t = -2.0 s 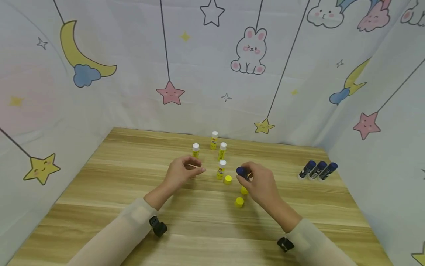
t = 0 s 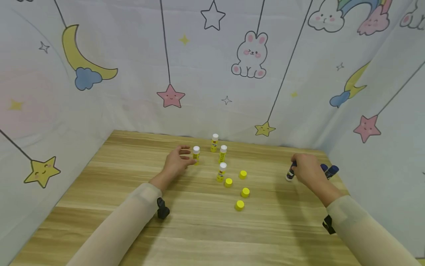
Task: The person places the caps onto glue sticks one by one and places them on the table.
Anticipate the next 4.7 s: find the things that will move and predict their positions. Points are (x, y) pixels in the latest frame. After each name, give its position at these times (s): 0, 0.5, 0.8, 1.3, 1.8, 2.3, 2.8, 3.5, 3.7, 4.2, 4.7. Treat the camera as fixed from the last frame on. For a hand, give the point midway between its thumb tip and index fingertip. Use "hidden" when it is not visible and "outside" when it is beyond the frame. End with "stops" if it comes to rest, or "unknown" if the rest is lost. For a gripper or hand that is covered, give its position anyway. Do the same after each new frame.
right hand: (286, 163) (286, 164) (287, 163) (288, 163) (288, 163) (285, 163) (283, 163) (272, 164) (266, 166) (256, 171) (243, 182)

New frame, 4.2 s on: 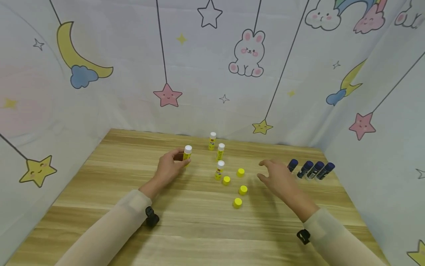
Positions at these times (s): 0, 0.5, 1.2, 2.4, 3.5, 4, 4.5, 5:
yellow glue stick: (187, 154) (189, 157) (190, 160) (195, 166) (197, 171) (199, 174) (202, 176) (204, 177)
yellow glue stick cap: (238, 202) (238, 202) (238, 200) (232, 192) (226, 181) (224, 178) (223, 176) (221, 177)
left hand: (186, 155) (188, 158) (190, 161) (194, 168) (196, 171) (197, 174) (199, 177) (201, 178)
right hand: (254, 169) (240, 180) (229, 199) (225, 191) (222, 181) (221, 178) (220, 176) (218, 177)

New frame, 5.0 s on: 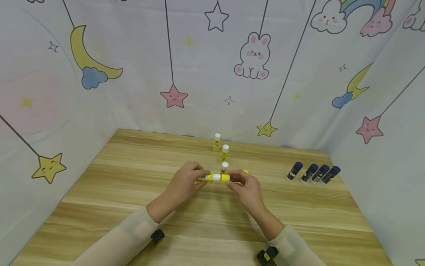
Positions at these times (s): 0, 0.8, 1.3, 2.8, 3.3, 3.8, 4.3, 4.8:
yellow glue stick: (209, 177) (210, 178) (210, 179) (212, 181) (210, 181) (210, 181) (218, 177) (236, 175)
yellow glue stick cap: (225, 178) (225, 178) (224, 178) (223, 182) (222, 181) (224, 181) (233, 178) (249, 174)
left hand: (205, 179) (207, 179) (208, 180) (209, 182) (207, 183) (207, 182) (203, 177) (200, 171)
right hand: (222, 177) (221, 177) (221, 178) (220, 182) (218, 181) (220, 180) (229, 177) (245, 173)

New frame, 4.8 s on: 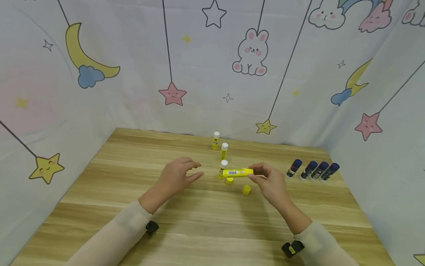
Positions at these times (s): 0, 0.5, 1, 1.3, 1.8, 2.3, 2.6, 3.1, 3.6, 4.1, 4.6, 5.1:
yellow glue stick: (235, 173) (249, 172) (263, 171) (273, 168) (278, 168) stops
yellow glue stick cap: (248, 172) (261, 169) (273, 165) (281, 160) (283, 160) stops
yellow glue stick: (223, 168) (223, 168) (223, 168) (223, 168) (223, 168) (223, 168) (223, 168) (223, 169) (223, 169) (223, 168) (216, 167) (210, 165)
left hand: (199, 170) (198, 166) (201, 167) (203, 168) (209, 169) (215, 168) (218, 169) (220, 170) (221, 170) (221, 168) (215, 165) (209, 165)
right hand: (244, 171) (257, 167) (268, 162) (273, 159) (274, 158) (276, 158) (277, 158) (277, 157) (277, 158) (277, 158) (274, 157) (261, 165)

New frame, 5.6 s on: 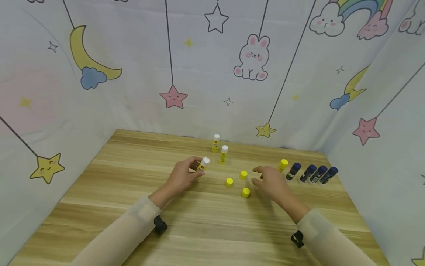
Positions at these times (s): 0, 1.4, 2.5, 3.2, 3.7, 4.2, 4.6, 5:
yellow glue stick cap: (246, 192) (245, 190) (233, 174) (230, 171) (228, 171) (222, 172) stops
right hand: (248, 174) (237, 190) (229, 173) (228, 170) (225, 169) (219, 171) stops

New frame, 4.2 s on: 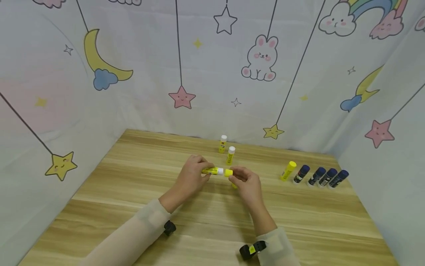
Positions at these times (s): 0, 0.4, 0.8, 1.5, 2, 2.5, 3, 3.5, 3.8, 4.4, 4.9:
yellow glue stick: (212, 171) (213, 172) (214, 172) (214, 174) (215, 174) (216, 175) (217, 176) (217, 177) (217, 177) (219, 177) (221, 174)
left hand: (209, 170) (210, 171) (210, 172) (211, 174) (213, 174) stops

